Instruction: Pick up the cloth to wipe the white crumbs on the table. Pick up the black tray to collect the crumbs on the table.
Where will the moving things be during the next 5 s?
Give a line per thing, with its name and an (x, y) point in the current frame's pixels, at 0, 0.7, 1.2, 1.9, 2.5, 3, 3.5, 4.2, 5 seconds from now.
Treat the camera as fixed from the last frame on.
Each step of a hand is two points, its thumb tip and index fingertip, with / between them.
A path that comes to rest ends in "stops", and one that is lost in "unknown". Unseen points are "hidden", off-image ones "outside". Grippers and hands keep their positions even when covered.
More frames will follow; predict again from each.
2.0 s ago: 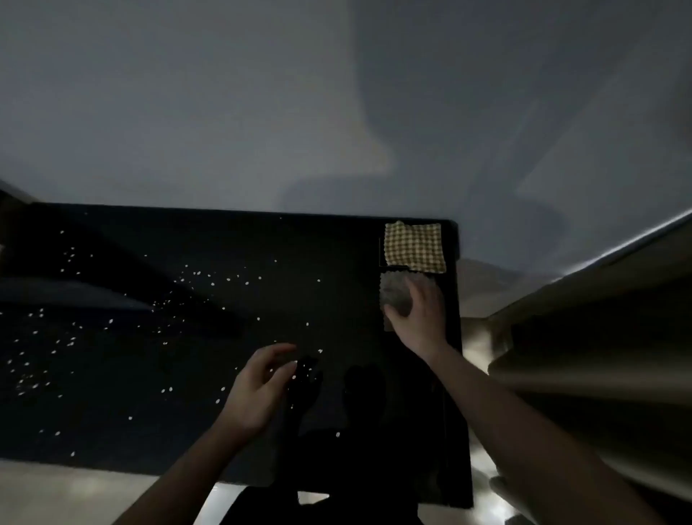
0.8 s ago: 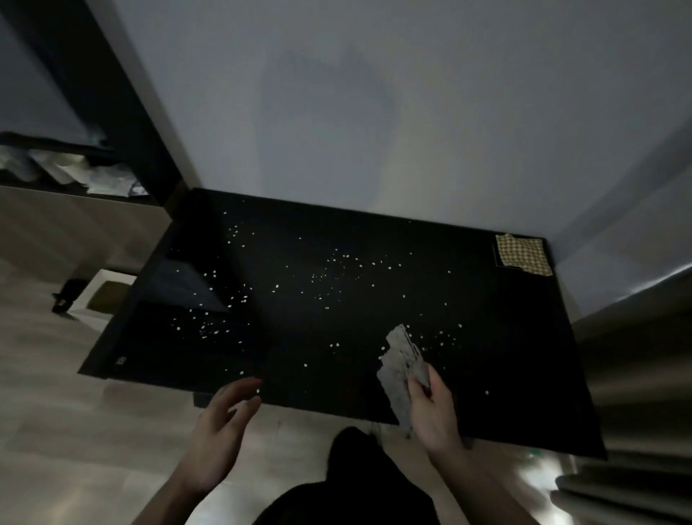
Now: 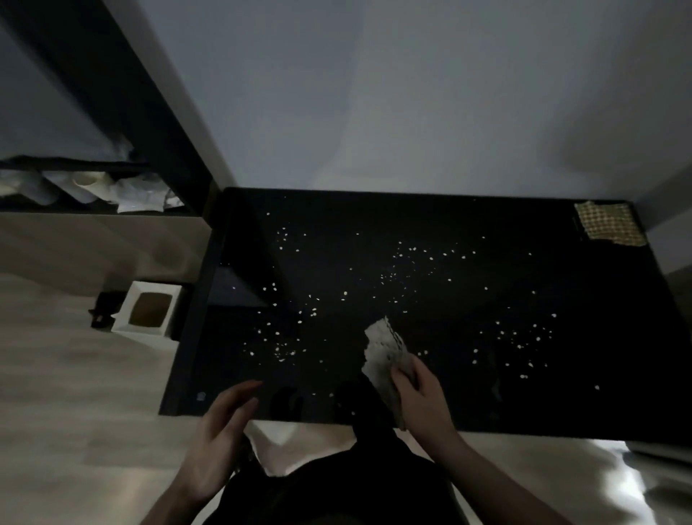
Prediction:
gray cloth: (386, 363) (258, 402) (196, 353) (199, 280) (199, 283) (206, 283) (157, 316) (312, 342) (268, 360)
black square tray (bin): hidden (201, 316) (201, 316) (201, 316) (216, 320) (191, 332) (113, 363) (114, 368) (129, 368)
left hand: (255, 400)/(263, 382) (168, 367)/(176, 355) (126, 363)/(133, 352) (172, 330)/(165, 332) (193, 326)/(187, 330) (164, 347)/(164, 350) (74, 372)/(68, 378) (68, 381)/(64, 389) (87, 375)/(85, 380)
right hand: (394, 368)/(384, 360) (263, 406)/(255, 415) (202, 356)/(192, 348) (178, 290)/(200, 267) (183, 294)/(200, 268) (191, 296)/(204, 270) (161, 341)/(165, 311) (302, 361)/(315, 332) (250, 372)/(271, 341)

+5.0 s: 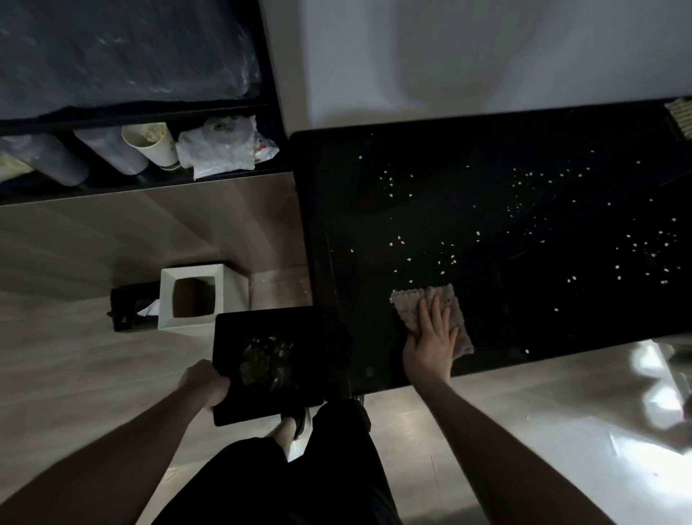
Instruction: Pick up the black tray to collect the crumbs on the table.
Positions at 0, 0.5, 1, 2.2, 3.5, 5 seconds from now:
gray cloth: (430, 319) (282, 345) (515, 300) (313, 342) (310, 338) (414, 243)
black square tray (bin): (268, 364) (264, 358) (265, 360) (264, 367) (265, 358) (266, 336)
left hand: (220, 382)/(217, 389) (217, 372)/(214, 377) (215, 380)/(213, 387) (215, 386)/(212, 392) (214, 376)/(212, 385) (221, 353)/(217, 358)
right hand: (412, 336)/(425, 299) (298, 365)/(286, 330) (519, 331)/(530, 291) (330, 371)/(325, 332) (336, 356)/(319, 324) (423, 265)/(426, 237)

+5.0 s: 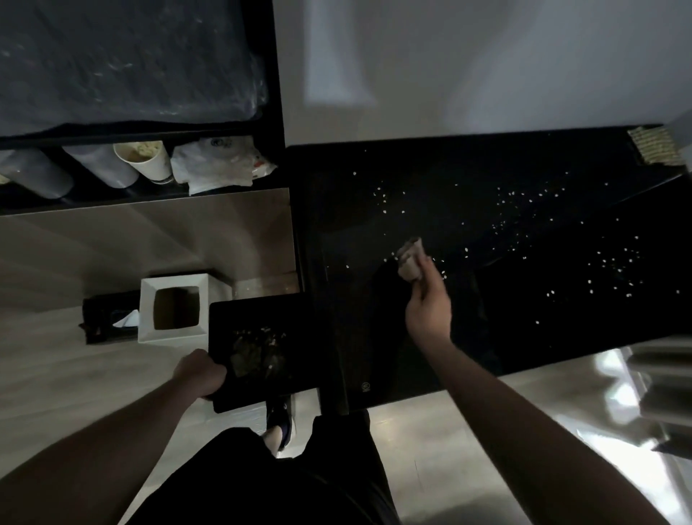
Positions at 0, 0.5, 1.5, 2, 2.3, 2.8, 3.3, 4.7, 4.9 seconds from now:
gray cloth: (411, 261) (393, 261) (412, 179) (370, 229) (281, 299) (382, 173) (345, 210) (302, 235) (268, 292)
black square tray (bin): (263, 352) (264, 337) (267, 321) (270, 318) (269, 315) (262, 307) stops
left hand: (217, 371)/(212, 376) (222, 358)/(216, 364) (221, 340)/(220, 346) (227, 339)/(226, 345) (225, 335)/(222, 341) (217, 327)/(213, 332) (223, 323)/(219, 329) stops
right hand: (420, 282)/(422, 256) (383, 276)/(381, 250) (417, 195)/(417, 174) (376, 253)/(371, 224) (302, 308)/(283, 283) (397, 190)/(397, 172) (354, 232)/(344, 213) (316, 248)/(297, 235) (290, 285)/(275, 275)

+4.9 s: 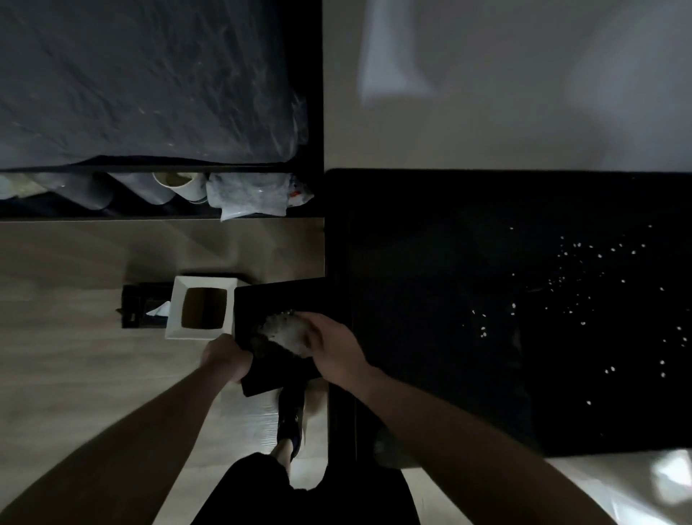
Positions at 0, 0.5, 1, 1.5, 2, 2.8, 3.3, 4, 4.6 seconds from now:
gray cloth: (288, 332) (440, 346) (518, 327) (469, 326) (445, 417) (513, 295) (445, 442) (552, 289) (488, 404)
black square tray (bin): (284, 337) (272, 365) (262, 421) (273, 499) outside (431, 519) (457, 512) (465, 503) (468, 500)
left hand: (241, 356)/(235, 358) (222, 381)/(215, 385) (211, 449)/(200, 451) outside outside outside outside outside outside
right hand: (311, 328)/(298, 313) (447, 360)/(447, 339) (529, 338)/(529, 315) (472, 348)/(471, 315) (472, 437)/(453, 403) (522, 311)/(510, 290) (473, 451)/(441, 438) (577, 302)/(559, 280) (506, 422)/(482, 406)

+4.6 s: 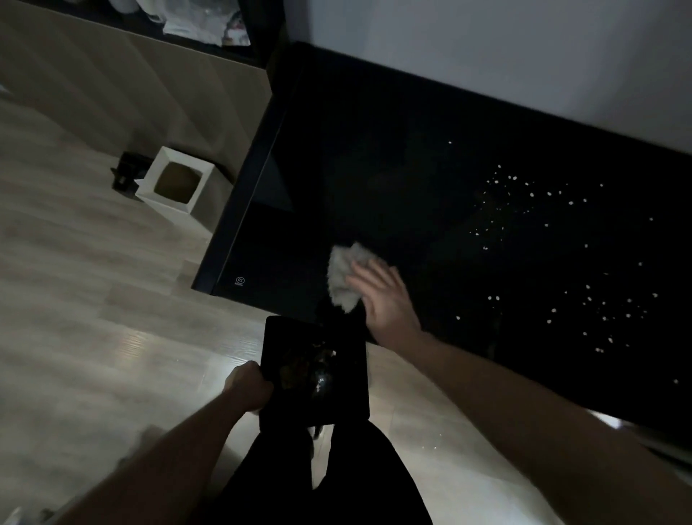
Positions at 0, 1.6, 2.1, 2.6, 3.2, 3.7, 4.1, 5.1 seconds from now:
gray cloth: (351, 275) (386, 192) (363, 373) (521, 270) (391, 370) (539, 214) (512, 201) (514, 208)
black square tray (bin): (315, 371) hidden (356, 387) (367, 391) (365, 397) (369, 394) (371, 391) (375, 388)
right hand: (360, 293)/(347, 277) (401, 218)/(380, 190) (396, 376)/(367, 359) (528, 297)/(518, 269) (414, 382)/(395, 355) (550, 234)/(548, 205) (505, 225)/(504, 200) (534, 227)/(528, 199)

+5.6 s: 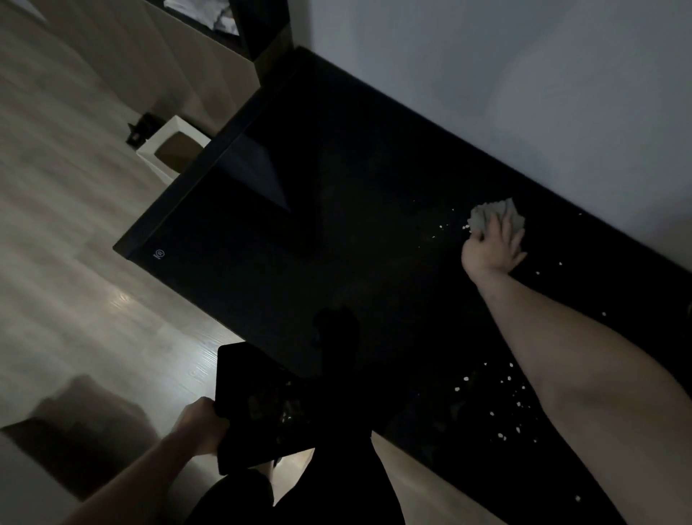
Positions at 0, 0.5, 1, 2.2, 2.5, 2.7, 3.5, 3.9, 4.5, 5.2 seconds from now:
gray cloth: (496, 224) (321, 317) (340, 418) (349, 447) (517, 440) (581, 428) (493, 503) (645, 505) (416, 507) (626, 394)
black square tray (bin): (275, 405) (278, 409) (268, 428) (332, 466) (348, 472) (351, 478) (360, 492) (377, 501) (386, 505) (381, 498)
right hand: (475, 237)/(489, 212) (334, 342)/(315, 316) (357, 444)/(350, 410) (369, 463)/(352, 434) (532, 478)/(534, 434) (586, 457)/(587, 423) outside/(503, 491) outside/(645, 501) outside/(425, 499) (624, 417)/(634, 381)

